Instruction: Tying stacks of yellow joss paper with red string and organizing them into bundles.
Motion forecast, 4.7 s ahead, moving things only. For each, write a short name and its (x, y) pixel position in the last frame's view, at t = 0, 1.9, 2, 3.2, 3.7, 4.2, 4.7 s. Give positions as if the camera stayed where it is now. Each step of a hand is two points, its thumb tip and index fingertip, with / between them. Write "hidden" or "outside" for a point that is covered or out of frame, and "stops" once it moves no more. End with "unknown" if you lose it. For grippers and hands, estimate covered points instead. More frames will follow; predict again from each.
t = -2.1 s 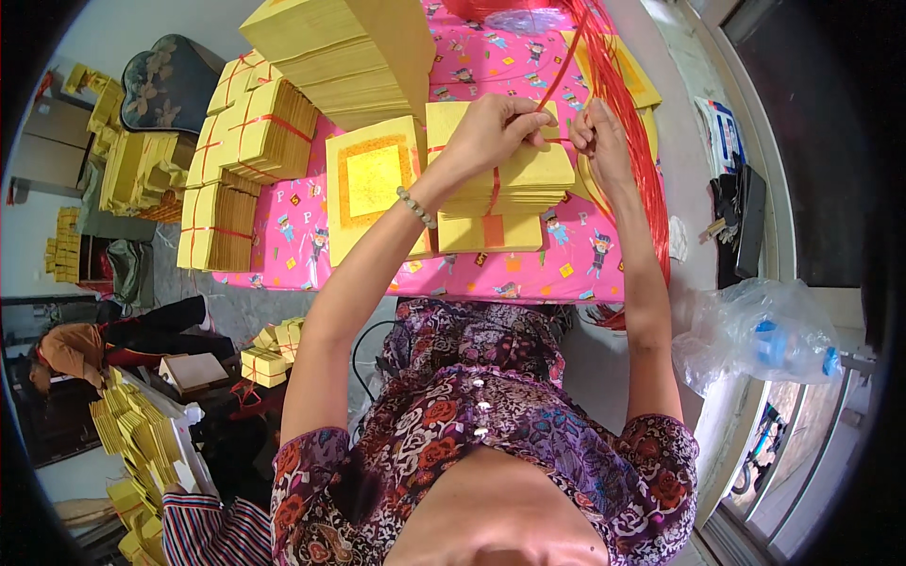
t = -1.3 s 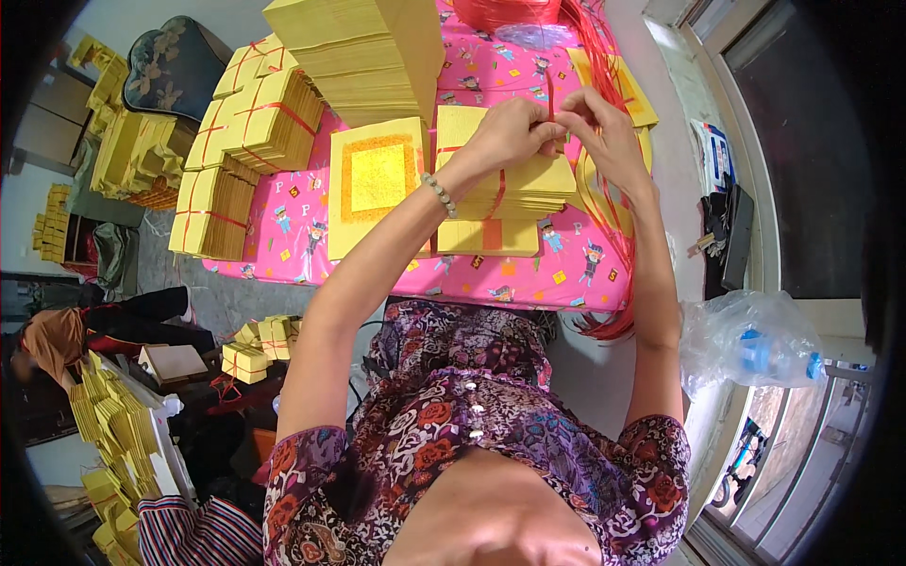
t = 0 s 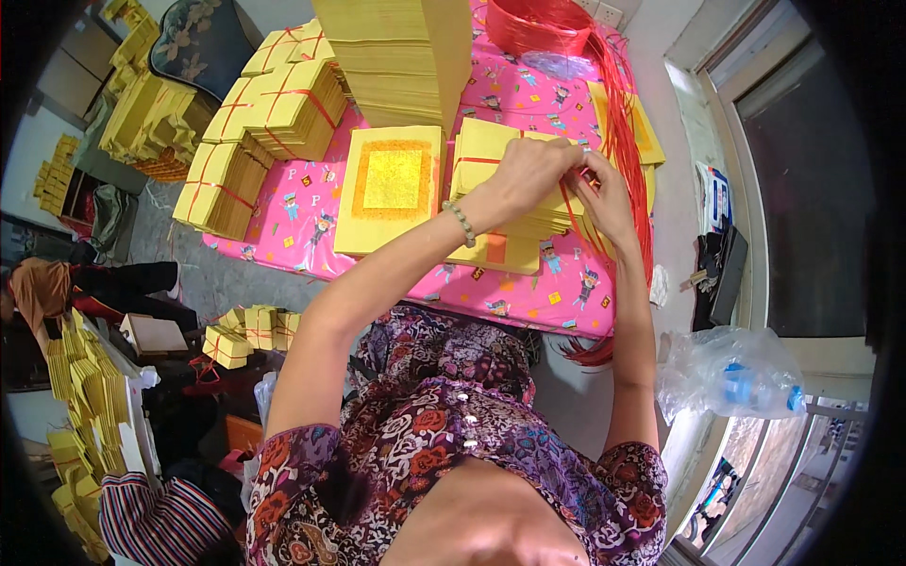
length of red string: (566, 184) (526, 167) (525, 169) (523, 195) (521, 197) stops
left hand: (565, 167)/(567, 164) (476, 164)/(446, 124) (477, 168)/(452, 137) (496, 203)/(445, 160) (468, 152)/(436, 139) (478, 140)/(475, 135) (456, 145)/(446, 140)
right hand: (567, 178)/(566, 167) (588, 173)/(565, 168) (587, 173)/(562, 169) (569, 203)/(567, 173) (583, 160)/(582, 145) (558, 139)/(537, 142) (570, 152)/(555, 141)

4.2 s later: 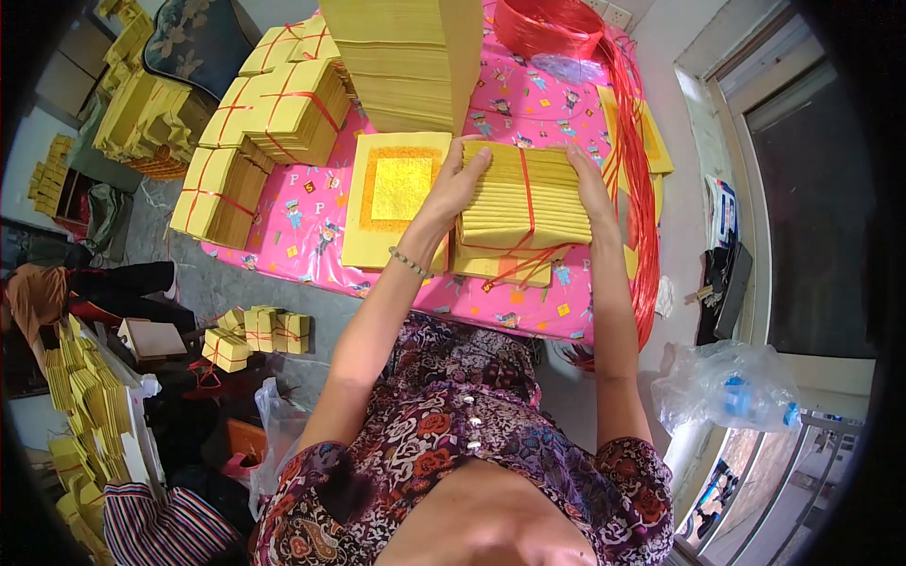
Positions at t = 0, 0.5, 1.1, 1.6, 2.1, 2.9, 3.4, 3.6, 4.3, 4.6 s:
bundle of folded yellow joss paper: (524, 195) (526, 197) (524, 196) (527, 195) (529, 196) (535, 190) (404, 183) (395, 188) (309, 172) (232, 136)
length of red string: (531, 212) (528, 214) (527, 212) (530, 213) (532, 214) (538, 189) (401, 154) (393, 160) (323, 162) (215, 119)
left hand: (488, 148)/(484, 141) (467, 153)/(454, 145) (488, 213)/(457, 181) (491, 217)/(454, 180) (494, 220)/(458, 184) (477, 174)/(475, 170) (339, 165)/(359, 181) (341, 173)/(357, 187) (298, 207)/(319, 184) (206, 175)/(257, 150)
right hand: (569, 147)/(547, 148) (582, 161)/(565, 148) (572, 218)/(565, 197) (565, 227)/(577, 197) (561, 229)/(567, 209) (580, 173)/(577, 178) (453, 124)/(458, 143) (442, 134)/(443, 147) (419, 136)/(412, 143) (393, 95)/(378, 97)

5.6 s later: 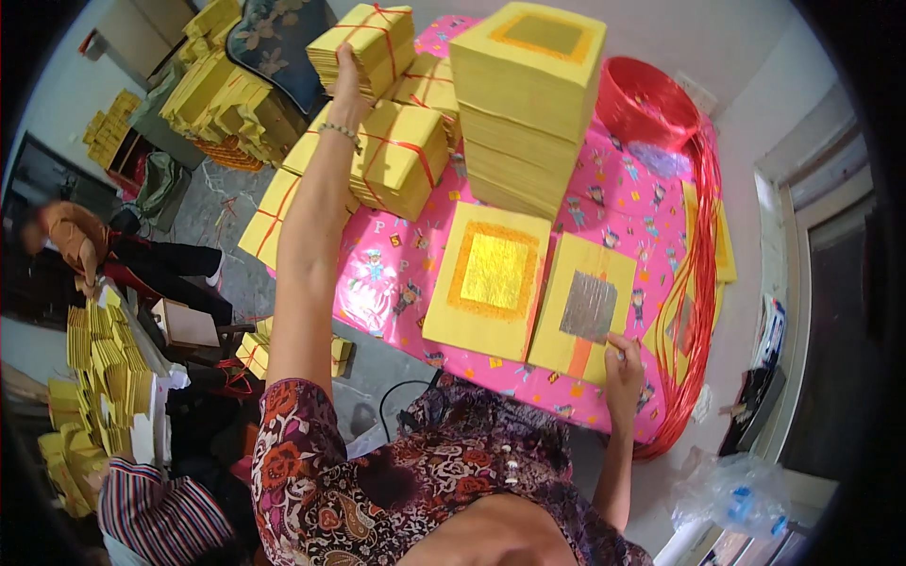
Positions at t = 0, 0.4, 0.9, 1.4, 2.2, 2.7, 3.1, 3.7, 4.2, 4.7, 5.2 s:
bundle of folded yellow joss paper: (364, 48) (356, 46) (343, 51) stops
yellow joss paper sheets with silver foil: (587, 307) (587, 307) (582, 300) (582, 291) (583, 293) (582, 296) (585, 292) (585, 292) (593, 269) (584, 267) (585, 269)
left hand: (343, 44)/(362, 56) (343, 58)/(339, 66) (554, 359)/(562, 341) (552, 348)/(556, 338) (560, 345)/(553, 338) (556, 350)/(553, 342) (562, 355)/(560, 339) (572, 354)/(572, 335) (590, 318)/(617, 285) (594, 322)/(612, 276) (593, 320)/(610, 277)
right hand: (611, 353)/(610, 340) (610, 352)/(610, 338) (590, 373)/(602, 356) (595, 359)/(599, 351) (596, 356)/(603, 352) (591, 366)/(600, 354) (598, 356)/(603, 350) (598, 352)/(607, 340) (624, 266)/(629, 261) (609, 248)/(613, 238) (590, 240)/(588, 234)

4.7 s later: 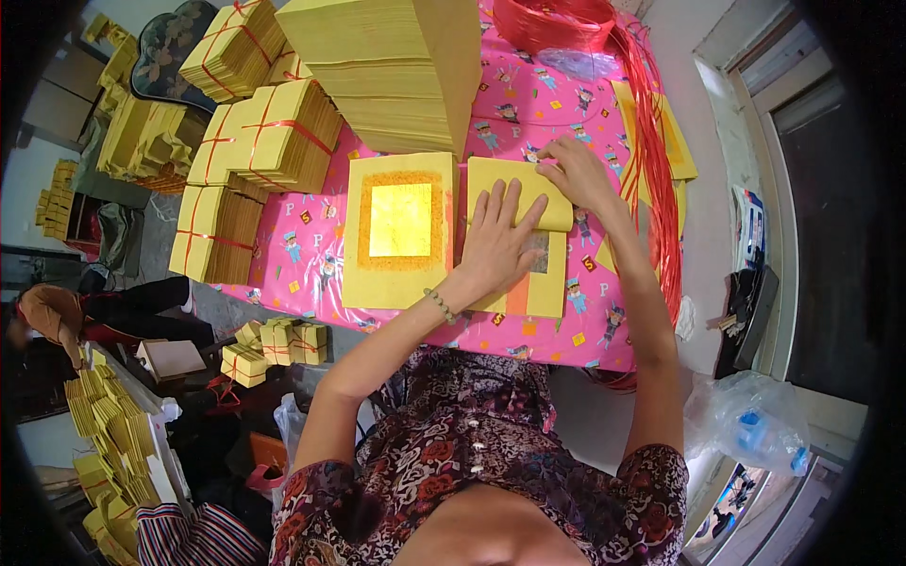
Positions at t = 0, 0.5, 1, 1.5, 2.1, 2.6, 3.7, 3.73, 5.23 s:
yellow joss paper sheets with silver foil: (520, 194) (521, 195) (520, 197) (523, 197) (521, 200) (522, 196) (520, 198) (521, 198) (615, 253)
left hand: (540, 252)/(546, 197) (539, 250)/(545, 198) (544, 264)/(543, 209) (546, 272)/(538, 219) (539, 278)/(536, 218) (537, 287)/(524, 220) (525, 283)/(490, 216) (524, 282)/(491, 215) (506, 306)/(512, 286)
right hand: (541, 167)/(545, 155) (516, 164)/(514, 158) (516, 166)/(513, 160) (517, 168)/(516, 159) (544, 259)/(545, 222) (543, 264)/(546, 223) (528, 263)/(529, 223) (530, 262)/(530, 223) (644, 265)/(656, 246)

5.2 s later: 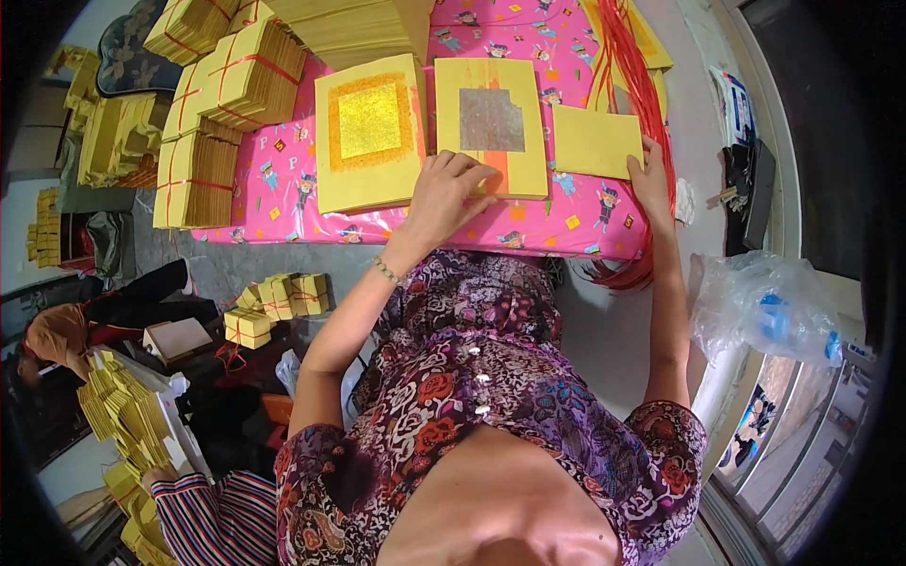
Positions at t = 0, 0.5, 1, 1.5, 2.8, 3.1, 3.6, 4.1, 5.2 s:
yellow joss paper sheets with silver foil: (490, 125) (491, 125) (491, 125) (491, 124) (491, 94) stops
left hand: (490, 196)/(491, 175) (487, 199)/(487, 184) (486, 198)/(487, 184) (487, 195)/(487, 182) (521, 162)/(514, 108) (529, 144)/(514, 87) (529, 140)/(512, 88) (532, 152)/(509, 99) (528, 170)/(502, 110)
right hand: (630, 155)/(639, 137) (568, 172)/(569, 148) (529, 202)/(530, 179) (531, 195)/(530, 183) (521, 78)/(524, 74) (511, 66)/(516, 64) (487, 66)/(484, 59) (485, 68)/(483, 62) (490, 65)/(491, 55)

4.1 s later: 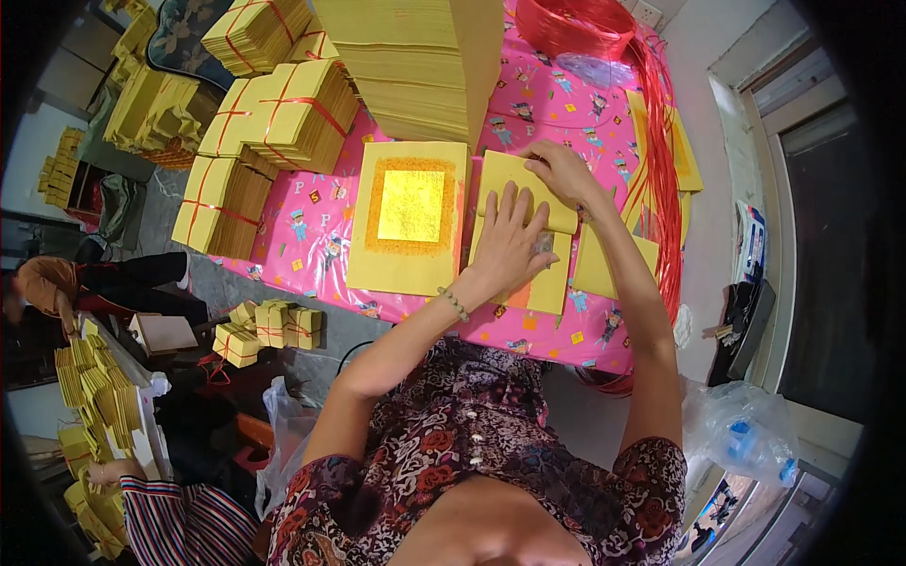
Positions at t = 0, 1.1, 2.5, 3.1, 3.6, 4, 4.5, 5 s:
yellow joss paper sheets with silver foil: (528, 192) (528, 193) (526, 190) (528, 189) (530, 176) (592, 203) (615, 246) (611, 252)
left hand: (554, 258)/(544, 203) (547, 276)/(536, 213) (539, 275)/(502, 210) (522, 249)/(507, 207) (501, 191)/(516, 177) (565, 223)/(584, 214) (569, 337)/(592, 313) (570, 325)/(592, 289)
right hand: (528, 164)/(526, 155) (535, 165)/(538, 154) (532, 222)/(552, 218) (528, 223)/(545, 208) (545, 194)/(559, 187) (628, 208)/(619, 199) (644, 261)/(646, 247) (636, 262)/(638, 252)

